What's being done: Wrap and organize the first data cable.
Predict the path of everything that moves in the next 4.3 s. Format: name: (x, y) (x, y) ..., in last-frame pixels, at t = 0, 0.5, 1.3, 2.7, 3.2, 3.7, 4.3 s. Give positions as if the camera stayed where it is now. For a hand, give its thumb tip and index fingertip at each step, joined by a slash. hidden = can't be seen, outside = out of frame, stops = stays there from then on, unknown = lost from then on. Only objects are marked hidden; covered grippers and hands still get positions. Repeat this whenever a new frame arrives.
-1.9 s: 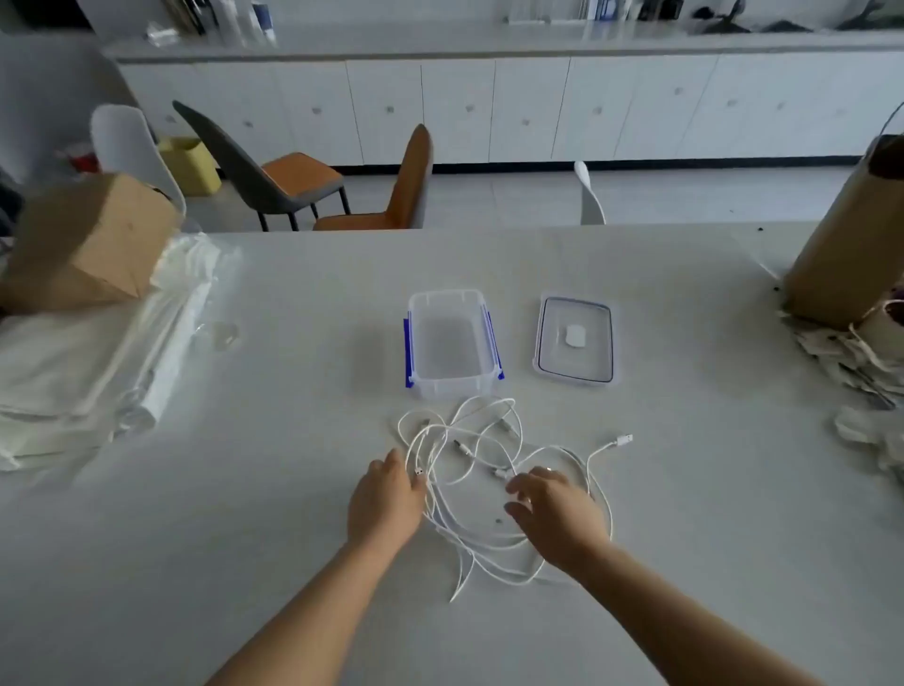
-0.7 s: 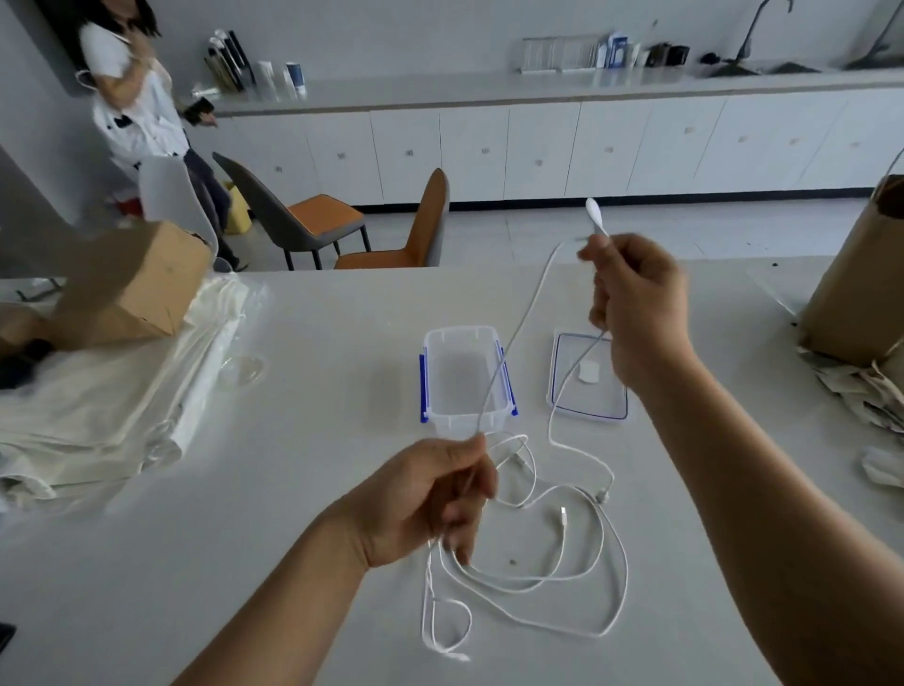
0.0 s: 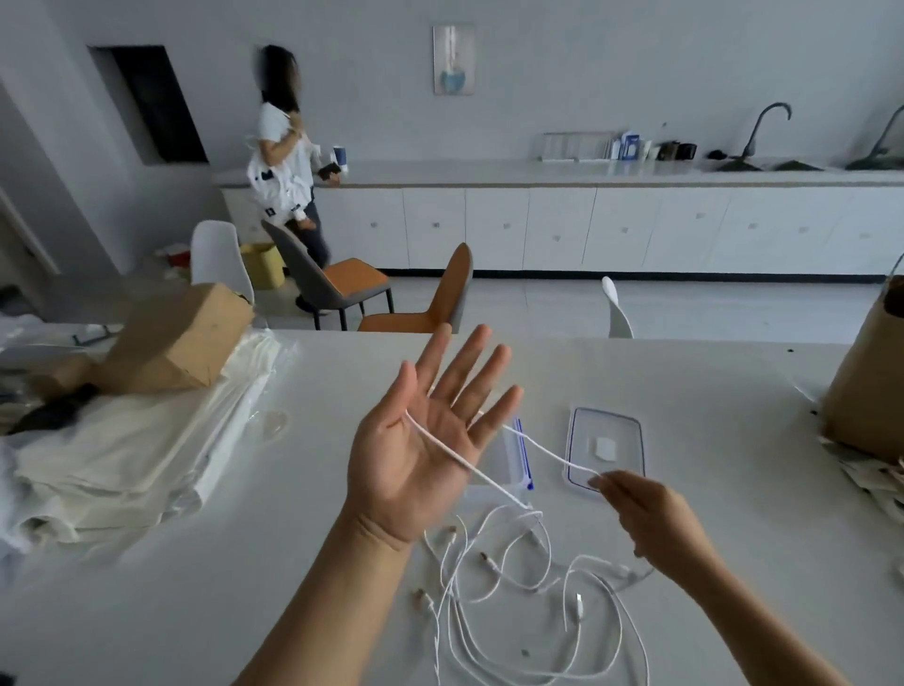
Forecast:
white data cable: (516, 438) (533, 451) (565, 493) (485, 559) (470, 537) (486, 577) (470, 545)
left hand: (437, 370)/(472, 346) (384, 344)/(421, 317) (403, 402)/(429, 428) (508, 459)/(570, 530) (457, 452)/(499, 446) (514, 489)/(551, 566) (479, 447)/(544, 503)
right hand: (598, 482)/(592, 496) (631, 492)/(622, 501) (588, 466)/(579, 485) (538, 557)/(534, 578) (457, 583)/(473, 575) (512, 499)/(528, 520) (517, 553)/(538, 573)

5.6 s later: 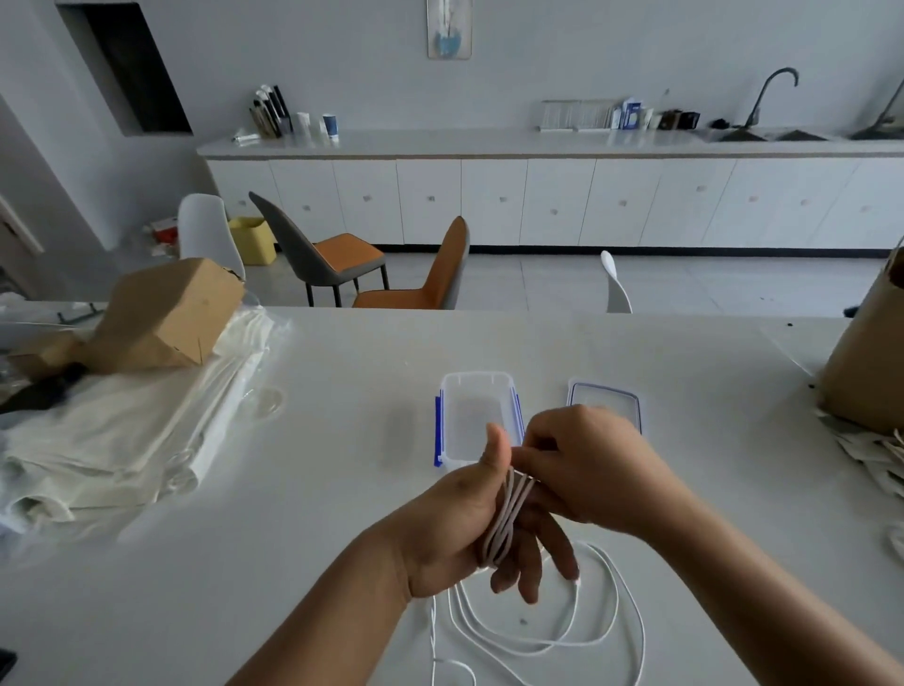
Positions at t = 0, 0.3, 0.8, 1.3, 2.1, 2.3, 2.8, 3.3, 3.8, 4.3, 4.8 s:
white data cable: (506, 521) (491, 494) (492, 487) (494, 493) (514, 475) (514, 474) (520, 466) (519, 468) (533, 503) (541, 506) (523, 500)
left hand: (501, 421)/(588, 510) (510, 412)/(547, 439) (474, 396)/(485, 446) (509, 410)/(487, 472) (510, 439)/(493, 496) (494, 444)/(504, 468) (505, 456)/(521, 470) (499, 447)/(513, 469) (502, 475)/(504, 488) (512, 496)/(507, 477) (509, 477)/(528, 487)
right hand: (505, 443)/(552, 472) (496, 499)/(491, 484) (537, 487)/(506, 501) (524, 499)/(519, 516) (539, 488)/(549, 508) (546, 485)/(550, 505) (557, 518)/(550, 512) (567, 519)/(548, 506) (536, 532)/(517, 521) (533, 546)/(532, 509) (553, 518)/(557, 489)

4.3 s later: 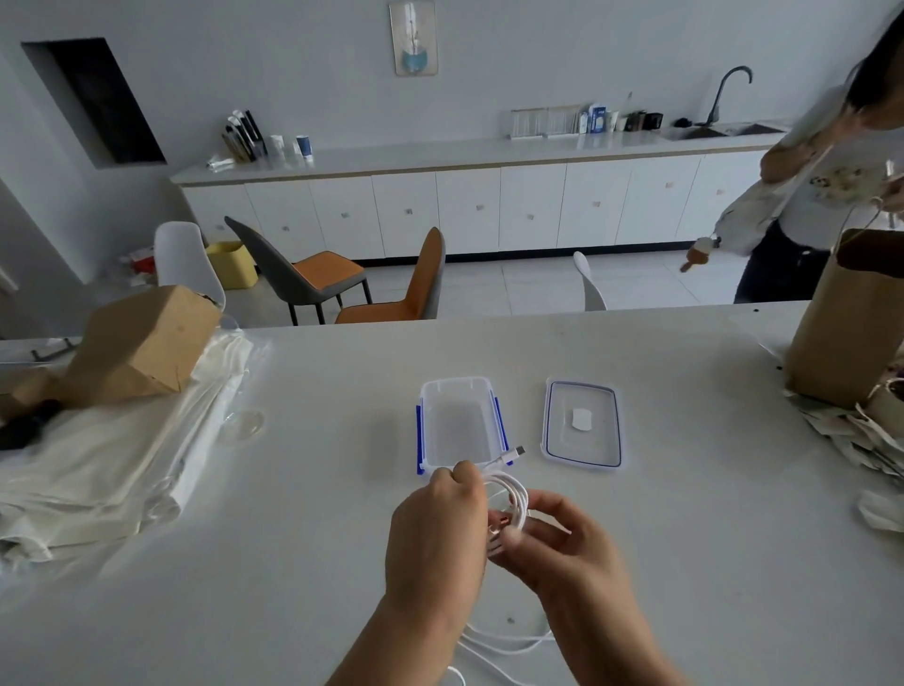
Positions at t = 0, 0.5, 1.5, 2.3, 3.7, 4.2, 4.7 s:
white data cable: (506, 502) (489, 498) (487, 502) (482, 529) (482, 530) (484, 517) (480, 508)
left hand: (480, 496)/(474, 478) (475, 477)/(494, 485) (469, 476)/(484, 490) (483, 496)/(497, 515) (479, 499)/(485, 501) (480, 508)/(485, 498) (467, 497)/(478, 478)
right hand: (495, 541)/(498, 506) (517, 513)/(521, 485) (534, 458)/(529, 430) (491, 516)/(484, 504) (498, 508)/(502, 496) (500, 488)/(511, 484) (493, 504)/(489, 479)

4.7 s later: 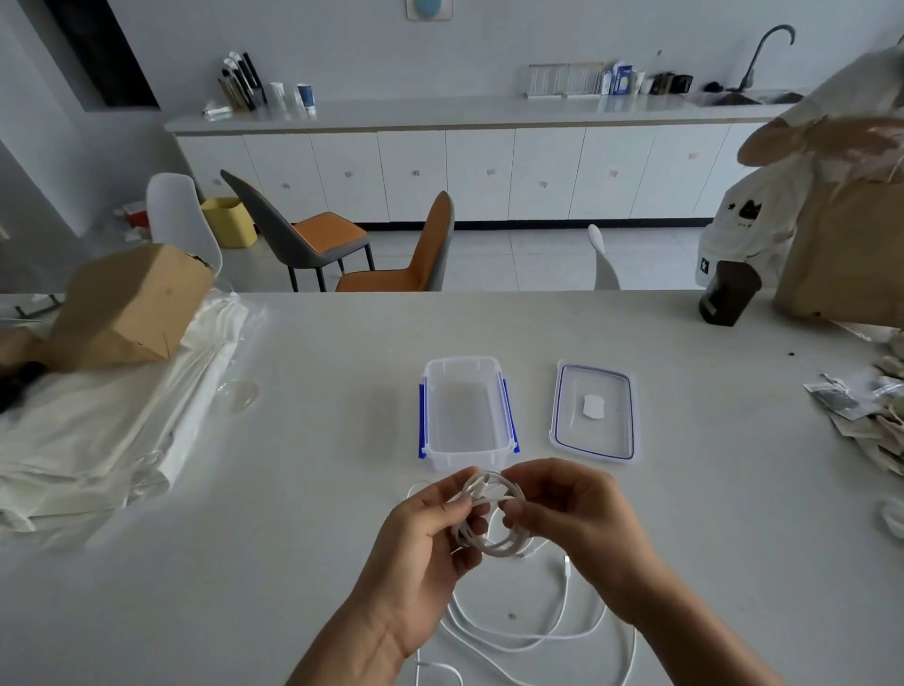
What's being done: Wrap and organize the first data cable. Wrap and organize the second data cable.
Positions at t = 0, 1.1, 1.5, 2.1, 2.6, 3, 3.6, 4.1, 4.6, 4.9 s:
white data cable: (492, 513) (493, 503) (487, 494) (490, 491) (495, 512) (469, 520) (366, 471) stops
left hand: (477, 500)/(489, 477) (472, 491)/(495, 487) (459, 486)/(479, 488) (465, 490)/(482, 490) (479, 509)/(489, 520) (454, 519)/(466, 529) (356, 480)/(361, 483) (354, 479)/(346, 496) (349, 480)/(353, 487) (349, 489)/(350, 480)
right hand: (506, 511)/(503, 482) (528, 496)/(521, 482) (528, 489)/(528, 476) (516, 500)/(519, 486) (533, 507)/(530, 499) (497, 524)/(498, 508) (385, 470)/(384, 462) (391, 473)/(385, 477) (406, 470)/(393, 463) (432, 480)/(422, 471)

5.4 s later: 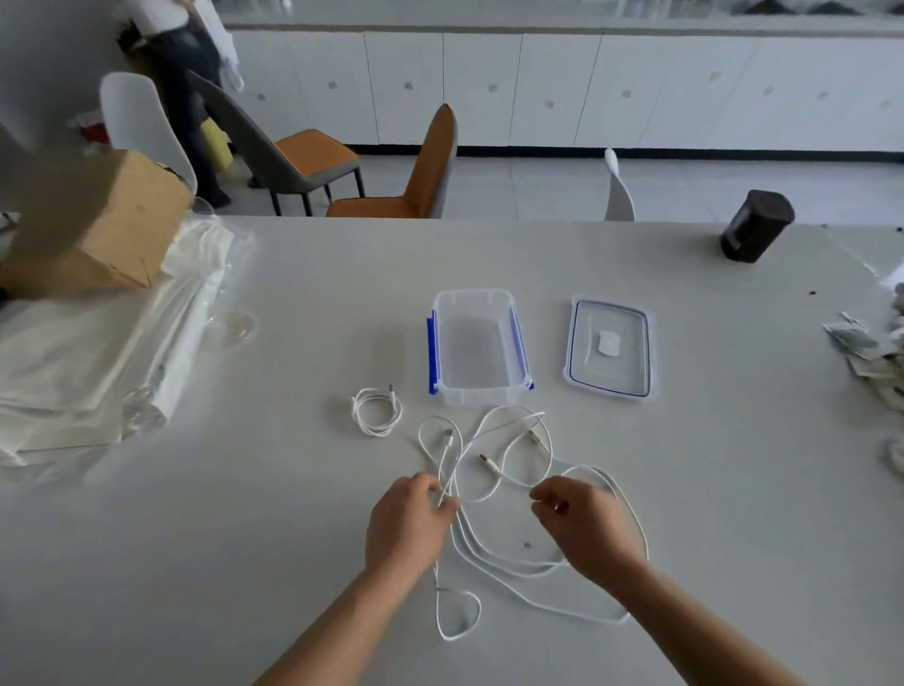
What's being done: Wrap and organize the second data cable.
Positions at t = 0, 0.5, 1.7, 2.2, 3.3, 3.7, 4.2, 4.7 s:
white data cable: (442, 545) (437, 561) (464, 384) (496, 407) (500, 315) (467, 382) (487, 363) (470, 382)
left hand: (452, 491)/(437, 489) (434, 536)/(430, 518) (271, 374)/(288, 384) (468, 413)/(449, 368) (433, 308)/(486, 288) (467, 339)/(477, 313) (421, 279)/(479, 310) (470, 305)/(503, 273)
right hand: (538, 508)/(530, 503) (512, 549)/(508, 537) (627, 357)/(619, 382) (529, 381)/(526, 394) (586, 390)/(569, 380) (510, 405)/(503, 419) (543, 424)/(545, 439) (526, 431)/(534, 444)

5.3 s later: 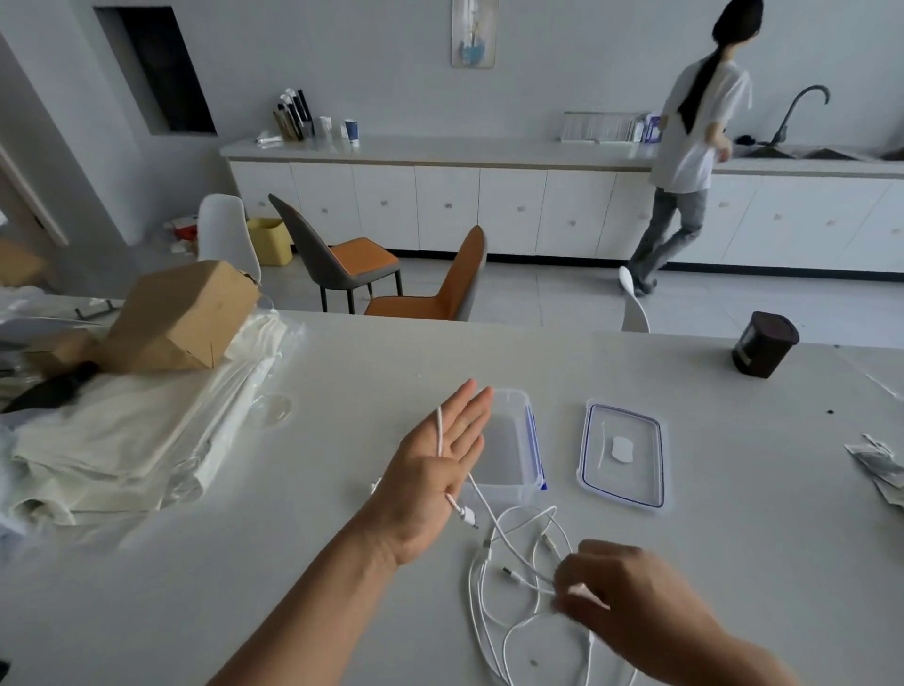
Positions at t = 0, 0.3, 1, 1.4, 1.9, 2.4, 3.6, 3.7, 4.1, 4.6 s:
white data cable: (470, 484) (525, 511) (511, 514) (470, 459) (499, 508) (467, 477) (498, 505) (497, 507) (490, 527) (545, 514)
left hand: (459, 489)/(481, 393) (497, 563)/(597, 533) (535, 552)/(585, 498) (411, 374)/(517, 406) (462, 391)/(590, 498) (426, 389)/(507, 428) (511, 414)/(526, 459) (504, 416)/(517, 473) (539, 444)/(520, 507) (616, 455)/(600, 515)
right hand: (558, 601)/(564, 593) (542, 422)/(540, 431) (518, 473)/(548, 446) (496, 569)/(497, 585) (529, 454)/(538, 465) (539, 533)/(558, 529) (536, 535)/(516, 541) (537, 536)/(512, 542) (533, 500)/(528, 549) (587, 526)/(578, 527)

